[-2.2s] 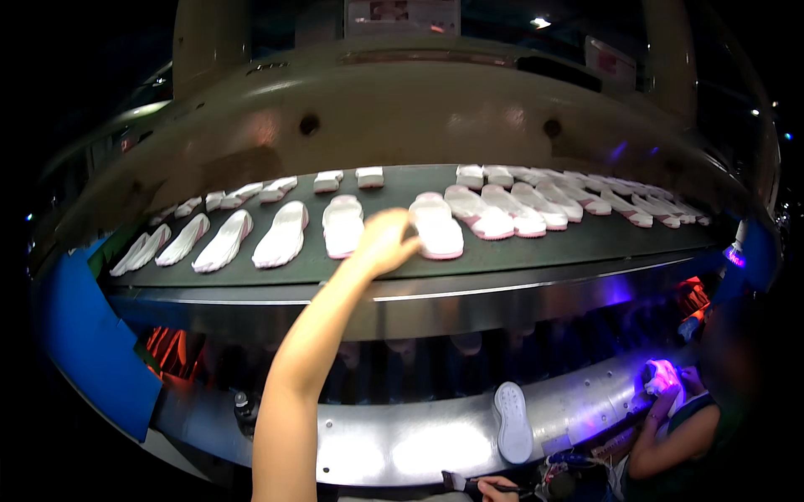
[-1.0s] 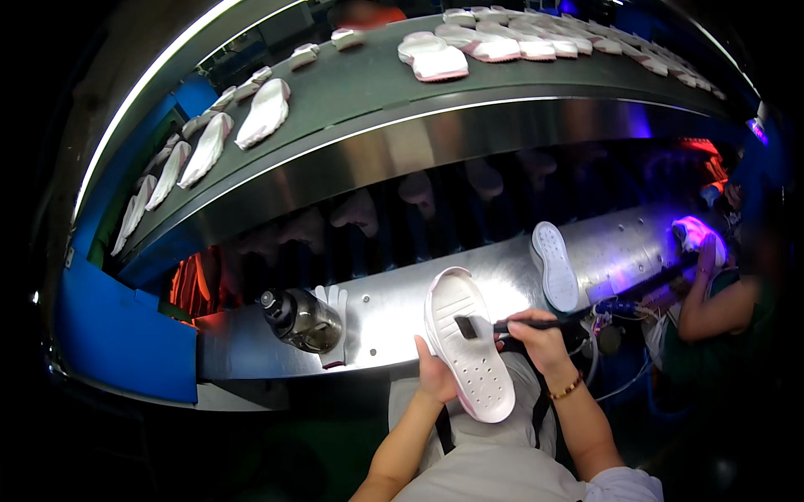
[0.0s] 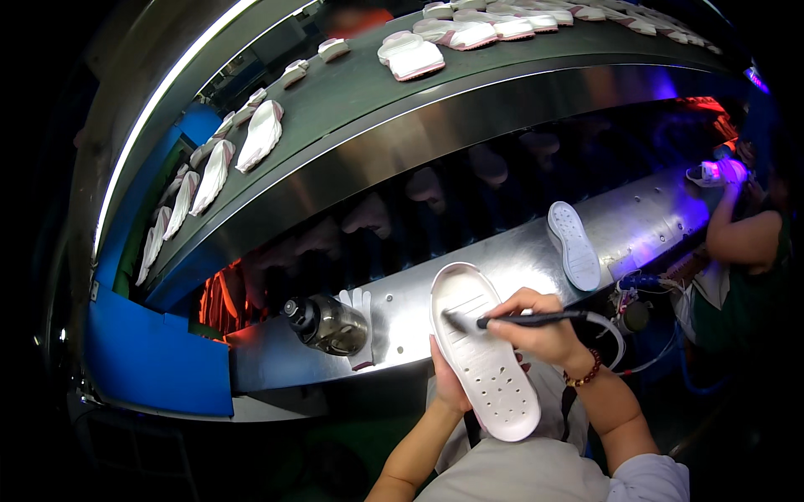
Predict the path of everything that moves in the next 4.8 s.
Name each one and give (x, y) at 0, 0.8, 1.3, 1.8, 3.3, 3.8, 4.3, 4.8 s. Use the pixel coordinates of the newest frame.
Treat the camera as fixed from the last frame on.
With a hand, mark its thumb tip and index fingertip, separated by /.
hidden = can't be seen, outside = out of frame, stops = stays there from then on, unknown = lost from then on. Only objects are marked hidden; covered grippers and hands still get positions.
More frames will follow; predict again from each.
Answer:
black-handled glue brush: (505, 321) (530, 373) (529, 358) (524, 381) (572, 355) (580, 363) (554, 336) (533, 386)
white and pink shoe sole: (482, 351) (446, 333) (426, 320) (434, 302) (515, 336) (491, 332) (459, 317) (462, 313)
left hand: (424, 337)/(488, 317) (393, 338)/(457, 302) (366, 334)/(423, 282) (405, 344)/(458, 298) (477, 342)/(503, 332) (415, 329)/(463, 328) (409, 312)/(450, 286) (421, 308)/(463, 287)
right hand: (495, 337)/(491, 325) (520, 390)/(510, 376) (529, 370)/(524, 355) (513, 400)/(504, 383) (572, 372)/(560, 369) (578, 370)/(569, 365) (550, 349)/(543, 334) (516, 378)/(510, 370)

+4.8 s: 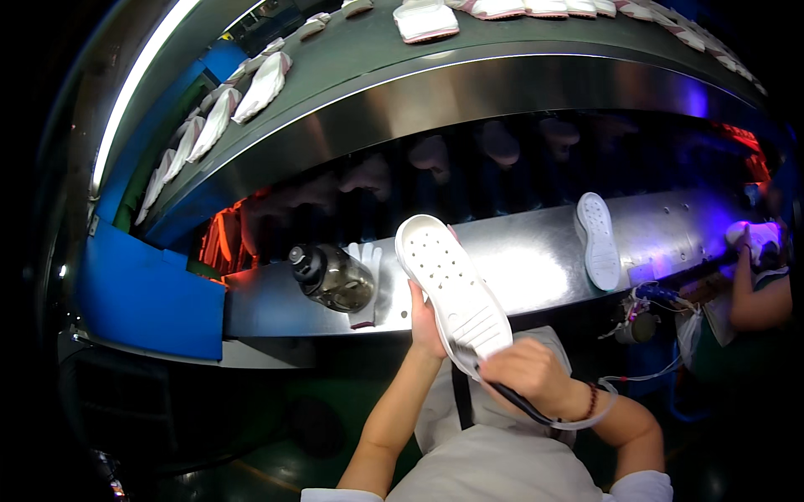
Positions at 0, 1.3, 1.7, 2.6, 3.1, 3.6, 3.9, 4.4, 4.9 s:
black-handled glue brush: (509, 393) (532, 384) (543, 343) (572, 361) (591, 341) (585, 290) (622, 282) hidden hidden
white and pink shoe sole: (454, 295) (466, 245) (524, 249) (522, 329) (504, 314) (512, 270) (393, 51) (319, 54) (319, 54)
left hand: (413, 280)/(462, 264) (412, 306)/(476, 271) (450, 294)/(492, 280) (490, 318)/(505, 335) (464, 318)/(486, 322) (477, 284)/(506, 279) (337, 94)/(391, 52) (497, 50)/(466, 18) (509, 40)/(481, 13)
right hand: (494, 379)/(489, 370) (514, 387)/(514, 367) (536, 370)/(531, 356) (568, 369)/(552, 371) (585, 356)/(575, 342) (584, 301)/(582, 285) (616, 303)/(615, 302) (590, 275)/(590, 274) (588, 271)/(587, 268)

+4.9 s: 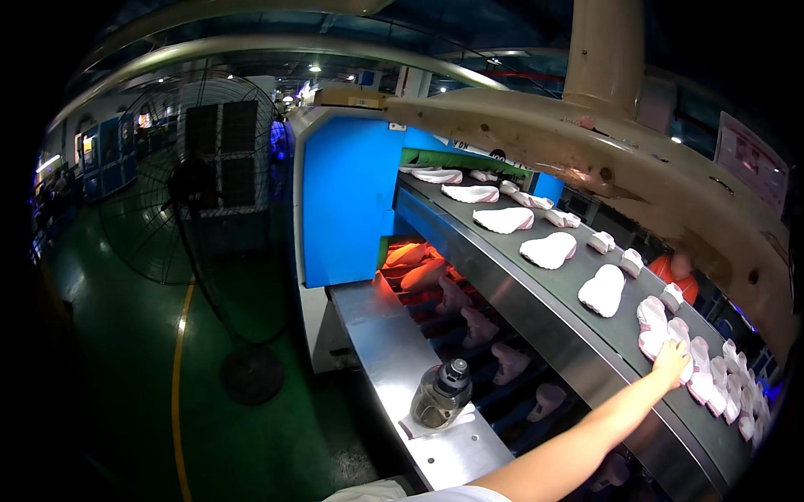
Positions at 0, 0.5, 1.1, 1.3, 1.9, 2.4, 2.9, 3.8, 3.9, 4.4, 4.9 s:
white and pink shoe sole: (652, 326) (639, 351) (638, 367) (641, 368) outside (496, 475) (522, 493) stops
white and pink shoe sole: (680, 345) (672, 387) (673, 411) (675, 415) outside outside outside stops
white and pink shoe sole: (700, 370) (700, 370) (700, 370) (700, 370) (700, 370) (700, 370) (696, 357) outside outside outside outside
left hand: (672, 387)/(680, 354) (644, 404)/(660, 387) (602, 433)/(612, 434) (604, 431)/(613, 434) outside outside (687, 387)/(691, 370) (479, 501)/outside outside outside outside

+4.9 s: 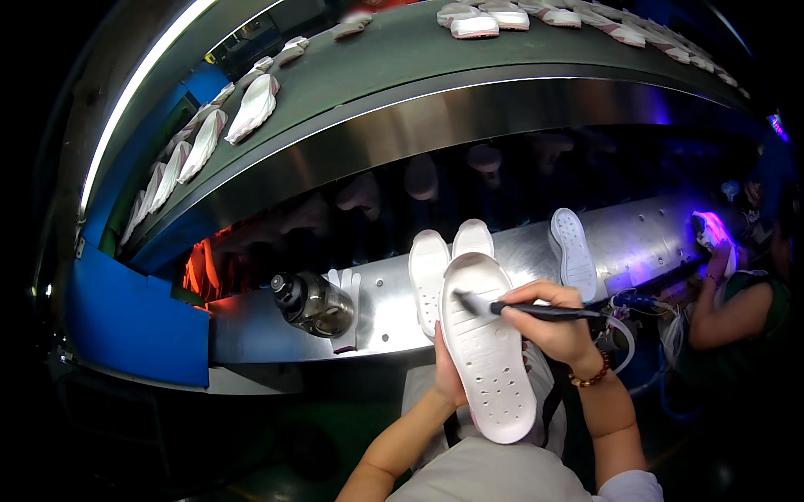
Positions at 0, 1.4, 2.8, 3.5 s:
black-handled glue brush: (518, 309) (521, 361) (584, 376) (585, 373)
white and pink shoe sole: (486, 348) (452, 253) (522, 317) (481, 303)
left hand: (429, 320)/(495, 309) (387, 320)/(464, 265) (461, 322)/(489, 323) (393, 283)/(443, 276)
right hand: (508, 329)/(505, 315) (511, 379)/(509, 358) (575, 380)/(562, 380) (573, 377)/(570, 364)

